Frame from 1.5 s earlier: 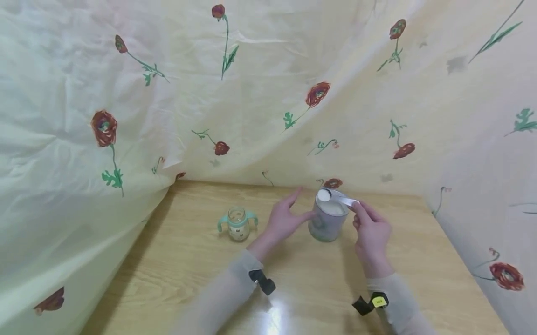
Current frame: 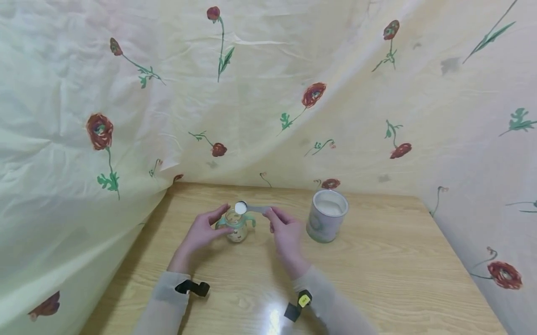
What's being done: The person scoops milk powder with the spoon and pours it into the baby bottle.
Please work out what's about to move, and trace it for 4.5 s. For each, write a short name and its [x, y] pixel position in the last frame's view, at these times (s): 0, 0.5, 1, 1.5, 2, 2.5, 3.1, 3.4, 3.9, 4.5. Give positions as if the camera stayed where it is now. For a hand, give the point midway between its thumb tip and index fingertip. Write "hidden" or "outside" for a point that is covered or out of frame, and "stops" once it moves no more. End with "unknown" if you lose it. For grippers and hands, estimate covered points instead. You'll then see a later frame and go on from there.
metal measuring spoon: [253, 208] [248, 213] [243, 217] [241, 218] [240, 218] [239, 217] [244, 214] [245, 214] [251, 210] [331, 193]
right hand: [276, 208] [269, 211] [258, 220] [255, 223] [254, 226] [254, 226] [263, 215] [263, 215] [275, 209] [357, 194]

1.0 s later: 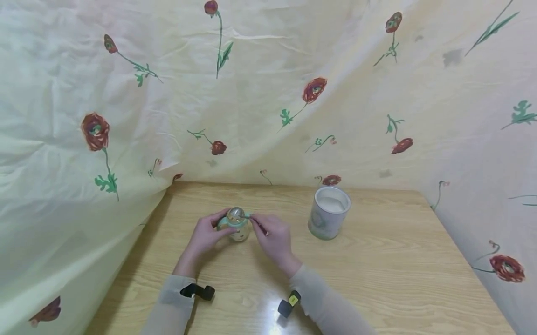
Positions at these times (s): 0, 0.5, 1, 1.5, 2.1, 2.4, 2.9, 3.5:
metal measuring spoon: [244, 216] [242, 217] [241, 217] [241, 216] [245, 213] [246, 213] [252, 209] [333, 191]
right hand: [259, 219] [257, 222] [255, 225] [256, 225] [265, 214] [265, 214] [276, 207] [359, 191]

